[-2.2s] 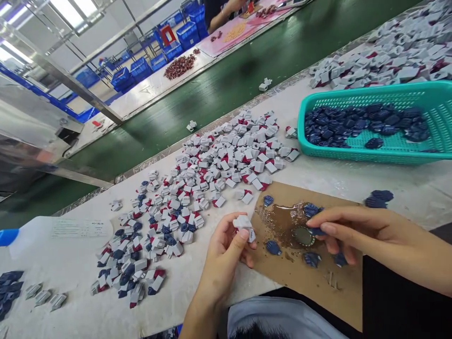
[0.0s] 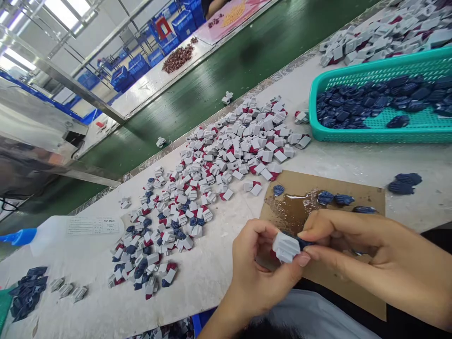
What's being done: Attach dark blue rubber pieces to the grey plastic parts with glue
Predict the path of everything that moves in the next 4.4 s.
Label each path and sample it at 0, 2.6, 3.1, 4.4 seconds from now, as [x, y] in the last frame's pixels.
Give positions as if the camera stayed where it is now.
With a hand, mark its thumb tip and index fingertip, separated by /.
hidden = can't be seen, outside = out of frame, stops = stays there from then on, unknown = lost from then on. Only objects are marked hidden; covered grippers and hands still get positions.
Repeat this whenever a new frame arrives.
grey plastic part: [162, 142] [106, 152] [221, 259] [275, 235]
dark blue rubber piece: hidden hidden [351, 217] [312, 230]
left hand: [306, 254]/[281, 242] [133, 161]/[127, 167] [240, 268]/[235, 238] [287, 246]/[271, 226]

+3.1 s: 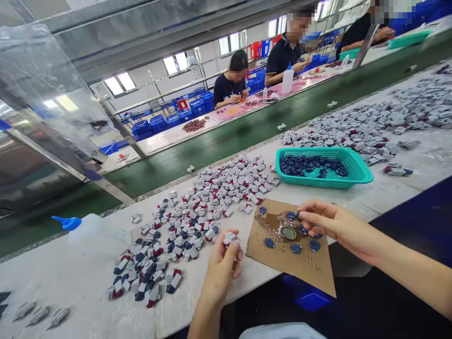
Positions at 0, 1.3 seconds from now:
grey plastic part: [230, 239] [261, 227]
dark blue rubber piece: [299, 216] [283, 225]
left hand: [242, 243]/[237, 235] [269, 233]/[260, 225]
right hand: [299, 214]/[298, 214] [283, 225]/[282, 229]

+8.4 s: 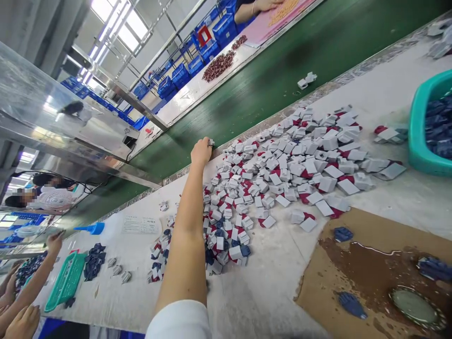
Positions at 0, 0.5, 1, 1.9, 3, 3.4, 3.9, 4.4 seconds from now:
grey plastic part: [210, 142] [189, 188] [276, 259] [313, 271] [332, 303] [334, 302] [374, 335] outside
dark blue rubber piece: hidden hidden hidden outside [414, 304] [414, 306] outside outside
left hand: [215, 145]/[212, 142] [192, 183]/[194, 171] [282, 265]/[273, 238] [321, 286]/[298, 240] [361, 330]/[325, 284] [362, 330]/[327, 287] outside/[363, 316] outside/[391, 330]

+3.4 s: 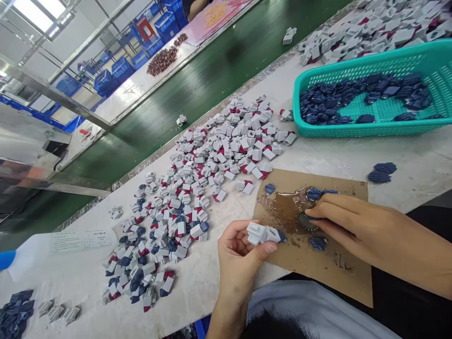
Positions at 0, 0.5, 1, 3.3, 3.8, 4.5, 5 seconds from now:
grey plastic part: [262, 234] [284, 244] [294, 245] hidden hidden hidden hidden
dark blue rubber piece: [306, 220] [312, 234] [313, 240] hidden hidden hidden hidden
grey plastic part: [182, 121] [182, 121] [182, 121] [260, 225] [261, 226] [284, 235] [292, 238]
dark blue rubber piece: hidden hidden hidden [330, 216] [324, 216] [312, 217] [309, 233]
left hand: [278, 244]/[258, 226] [309, 261]/[278, 235] [312, 254]/[293, 238] [257, 224]/[255, 210] [270, 234]/[260, 215] [297, 241]/[278, 223] [305, 246]/[286, 228]
right hand: [323, 223]/[312, 219] [305, 232]/[307, 225] [313, 230]/[300, 229] [332, 220]/[306, 209] [324, 220]/[306, 228] [308, 218]/[302, 214] [305, 233]/[310, 242]

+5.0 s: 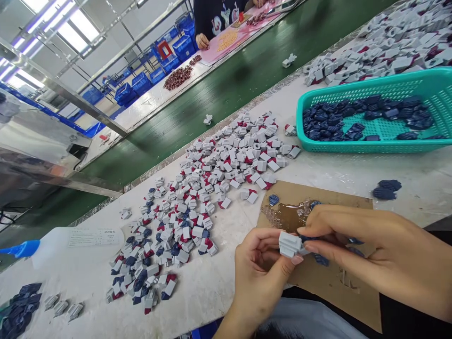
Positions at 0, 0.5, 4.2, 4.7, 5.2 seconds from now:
dark blue rubber piece: [308, 242] [313, 255] hidden hidden hidden
grey plastic part: [208, 120] [208, 120] [261, 233] [283, 254] [301, 261]
left hand: [305, 255]/[287, 237] [296, 243]/[297, 232] [272, 240]/[264, 234] [297, 267]/[284, 255] [317, 279]/[300, 263]
right hand: [304, 241]/[309, 251] [268, 189]/[251, 212] [318, 230]/[309, 241] [301, 254]/[310, 269] unknown

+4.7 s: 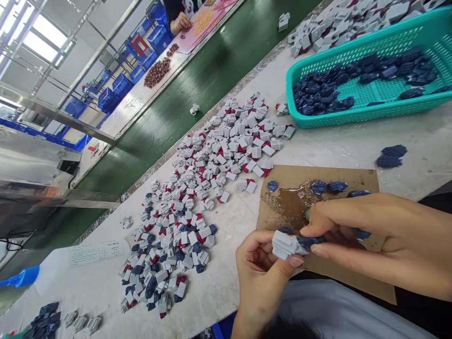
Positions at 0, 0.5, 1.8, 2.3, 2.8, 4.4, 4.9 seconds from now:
grey plastic part: [288, 246] [306, 254] [285, 252] hidden hidden hidden hidden
dark blue rubber piece: [310, 243] hidden [302, 264] hidden hidden hidden hidden
grey plastic part: [195, 109] [195, 109] [195, 109] [195, 109] [152, 138] [235, 203] [261, 217]
left hand: [306, 255]/[290, 244] [328, 265]/[309, 251] [274, 246]/[293, 231] [166, 184]/[151, 169] [160, 142]/[156, 141] [240, 208]/[227, 200] [267, 223]/[253, 214]

